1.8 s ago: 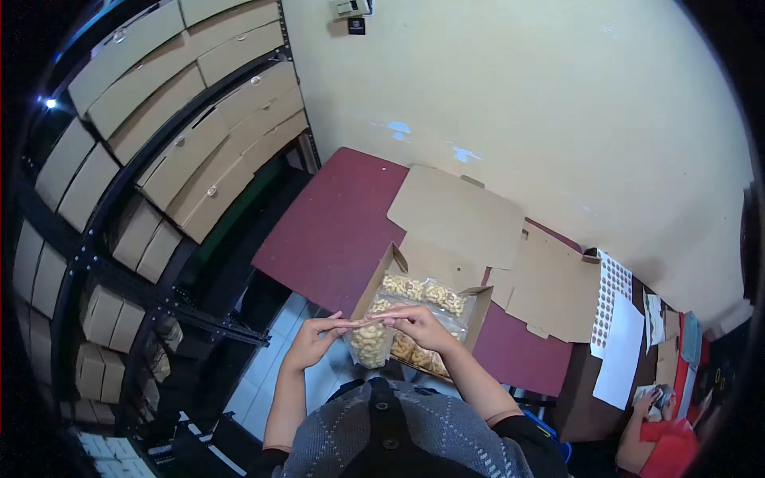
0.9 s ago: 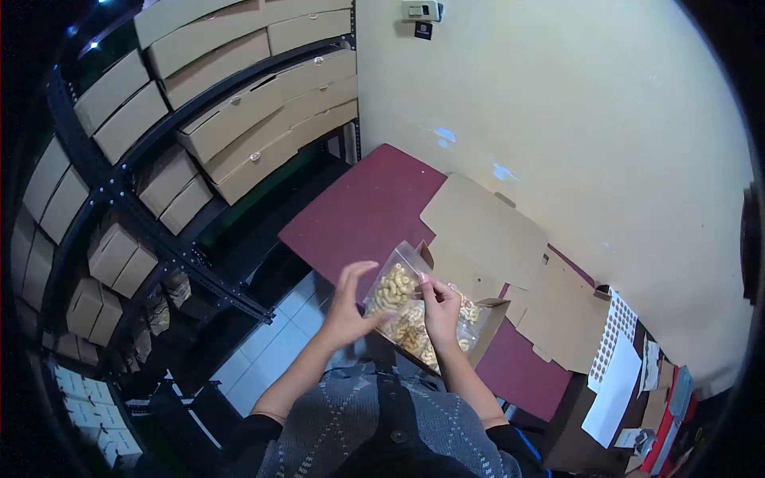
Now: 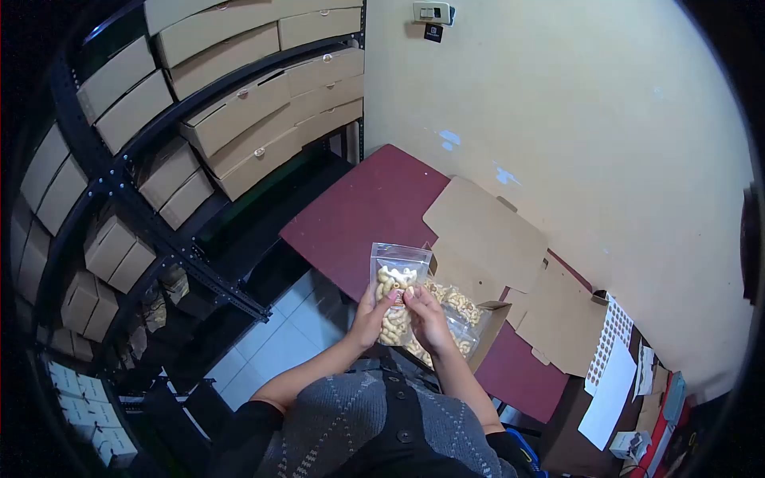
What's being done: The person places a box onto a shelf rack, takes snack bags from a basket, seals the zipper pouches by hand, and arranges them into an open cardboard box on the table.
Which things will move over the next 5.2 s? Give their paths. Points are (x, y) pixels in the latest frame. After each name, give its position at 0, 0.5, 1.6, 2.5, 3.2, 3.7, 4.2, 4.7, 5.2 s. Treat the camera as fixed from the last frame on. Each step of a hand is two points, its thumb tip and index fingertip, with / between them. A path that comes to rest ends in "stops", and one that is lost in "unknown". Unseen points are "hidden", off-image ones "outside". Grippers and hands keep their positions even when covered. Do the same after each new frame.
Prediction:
clear zipper pouch of cashews: (394, 294) (403, 302) (424, 289) (413, 290) (424, 287) (419, 282) (414, 283) (421, 299) (443, 297)
left hand: (394, 293)/(392, 272) (407, 312)/(404, 277) (428, 305)/(429, 278) (406, 286)/(409, 284) (406, 270)/(405, 248) (409, 282)/(410, 266) (403, 280)/(409, 271) (412, 292)/(414, 276) (405, 274)/(415, 268)
right hand: (408, 294)/(399, 281) (429, 283)/(420, 279) (431, 288)/(437, 275) (435, 292)/(431, 293) (452, 283)/(444, 281) (435, 279)/(445, 263) (422, 285)/(416, 280) (435, 290)/(433, 291) (479, 290)/(474, 288)

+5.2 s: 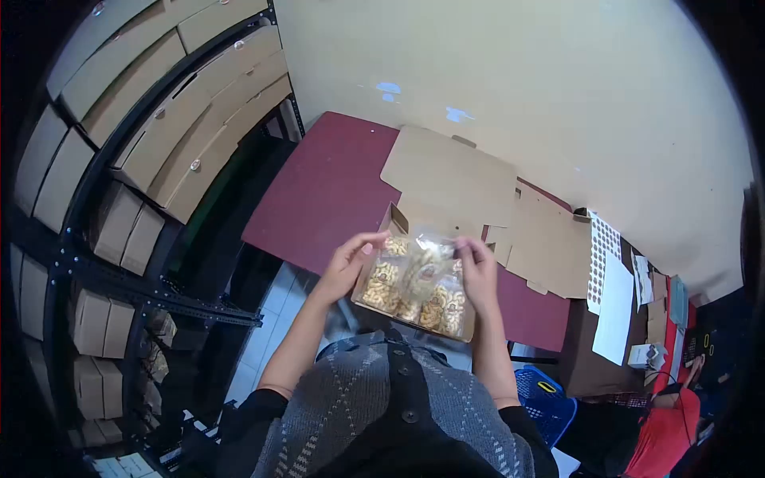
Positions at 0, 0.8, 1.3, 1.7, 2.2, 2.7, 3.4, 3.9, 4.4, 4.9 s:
clear zipper pouch of cashews: (423, 270) (492, 266) (439, 282) (405, 283) (418, 287) (451, 326) hidden hidden hidden hidden
clear zipper pouch of cashews: hidden hidden hidden hidden (472, 438) (472, 438) (472, 438) (469, 441) (472, 447) (538, 422)
left hand: (376, 250)/(385, 239) (408, 294)/(409, 279) (413, 275)/(403, 250) (404, 290)/(390, 252) (407, 296)/(410, 272) (500, 381)/(521, 369) (477, 426)/(477, 433) (469, 426)/(475, 435) (467, 441)/(472, 434) (539, 429)/(542, 421)
right hand: (460, 245)/(453, 244) (515, 274)/(513, 268) (457, 266)/(459, 262) (403, 285)/(424, 271) (424, 298)/(434, 290) (486, 411)/(493, 407) (452, 462)/(448, 461) (462, 446)/(454, 451) (466, 456)/(466, 452) (530, 431)/(524, 418)

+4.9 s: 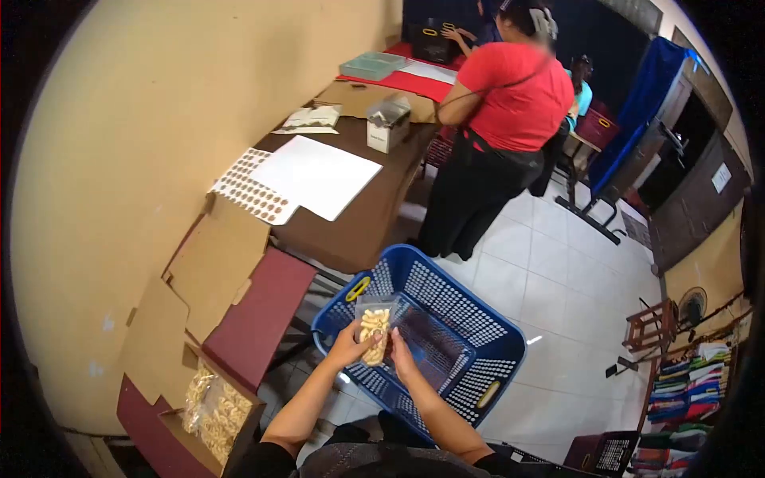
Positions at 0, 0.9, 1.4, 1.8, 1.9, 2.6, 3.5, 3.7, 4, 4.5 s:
clear zipper pouch of cashews: (374, 330) (204, 422) (199, 430) (185, 429) (181, 426) (168, 413) (168, 417) (167, 417) (172, 417) (168, 422)
left hand: (378, 336)/(374, 324) (205, 424)/(204, 413) (197, 432)/(193, 418) (183, 429)/(180, 415) (176, 427)/(176, 412) (164, 414)/(163, 401) (163, 418)/(164, 406) (166, 418)/(164, 408) (169, 421)/(169, 409) (164, 425)/(164, 412)
right hand: (394, 331)/(379, 333) (210, 425)/(210, 412) (200, 435)/(211, 423) (184, 428)/(191, 421) (181, 425)/(186, 419) (169, 407)/(175, 403) (168, 412)/(173, 405) (170, 414)/(174, 405) (173, 410)/(175, 401) (167, 418)/(168, 407)

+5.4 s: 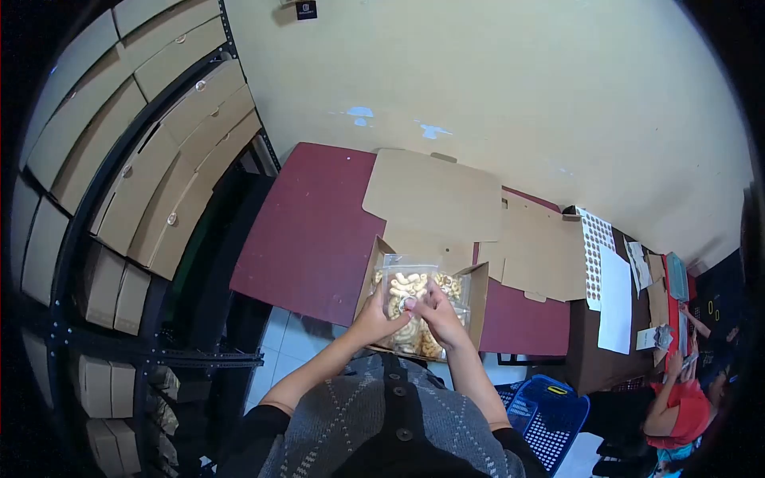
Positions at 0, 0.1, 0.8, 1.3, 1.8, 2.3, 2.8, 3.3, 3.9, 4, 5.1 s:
clear zipper pouch of cashews: (406, 300) (409, 299) (414, 320) (437, 296) (424, 317) (428, 318) (428, 325) (423, 294) (428, 301) (430, 303) (422, 323)
left hand: (411, 314)/(399, 277) (412, 315)/(402, 278) (416, 301)/(411, 288) (405, 283)/(406, 261) (430, 304)/(431, 300) (432, 300)/(435, 298) (425, 300)/(433, 298) (429, 301)/(423, 274) (425, 301)/(426, 280) (426, 302)/(427, 282) (386, 338)/(395, 306)
right hand: (412, 298)/(412, 279) (411, 297)/(412, 278) (429, 294)/(423, 293) (455, 284)/(448, 277) (440, 297)/(443, 293) (457, 303)/(449, 298) (455, 309)/(445, 306) (460, 289)/(464, 272) (440, 299)/(434, 287) (443, 299)/(438, 287) (430, 318)/(437, 314)

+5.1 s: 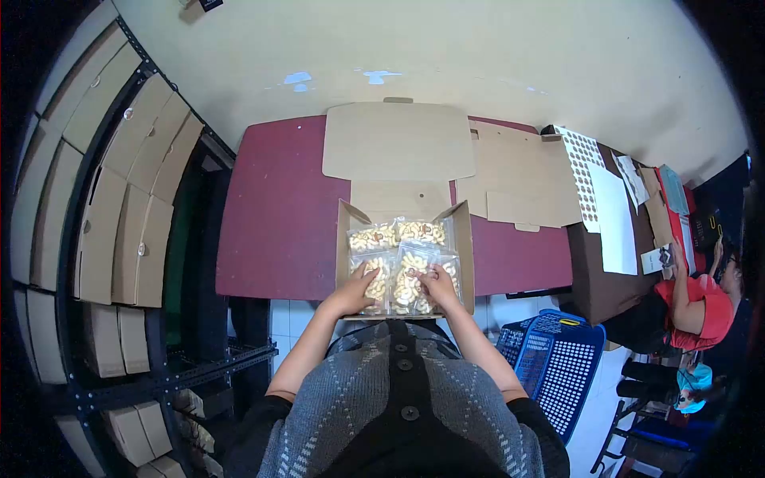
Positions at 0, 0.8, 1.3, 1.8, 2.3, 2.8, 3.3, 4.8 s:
clear zipper pouch of cashews: (375, 278) (366, 290) stops
clear zipper pouch of cashews: (412, 278) (426, 290) stops
open cardboard box with lid: (402, 229) (402, 229) (402, 229) (402, 229) (402, 226) (402, 227) (402, 231) (407, 199)
left hand: (375, 305)/(378, 269) (381, 275)/(376, 251) (382, 250)/(382, 234) (372, 241)/(377, 230) (363, 212)/(365, 188) (342, 265)/(343, 255) (342, 197)/(342, 194) (353, 155)/(355, 158)
right hand: (417, 273)/(425, 266) (418, 256)/(439, 230) (424, 243)/(410, 230) (429, 239)/(425, 223) (445, 213)/(440, 184) (462, 251)/(463, 243) (471, 194)/(464, 192) (457, 155)/(457, 157)

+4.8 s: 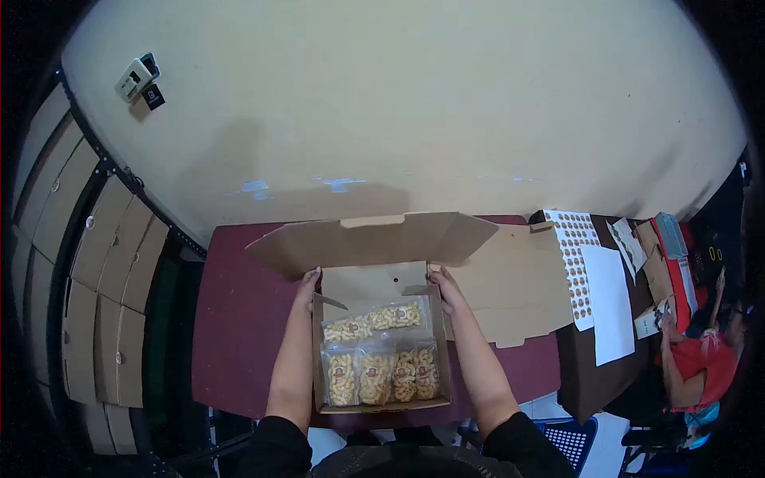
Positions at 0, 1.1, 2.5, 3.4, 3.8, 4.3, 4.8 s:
open cardboard box with lid: (378, 317) (371, 346) (373, 336) stops
left hand: (320, 269)/(324, 269) (336, 373)/(328, 349) (349, 391)/(340, 368) (343, 398)/(337, 378) (343, 407)/(331, 380) (325, 406)/(331, 391) (340, 412)/(344, 399)
right hand: (432, 270)/(434, 266) (420, 354)/(430, 330) (370, 404)/(373, 383) (377, 399)/(387, 383) (365, 405)/(363, 387) (396, 398)/(390, 388) (389, 393)/(393, 381)

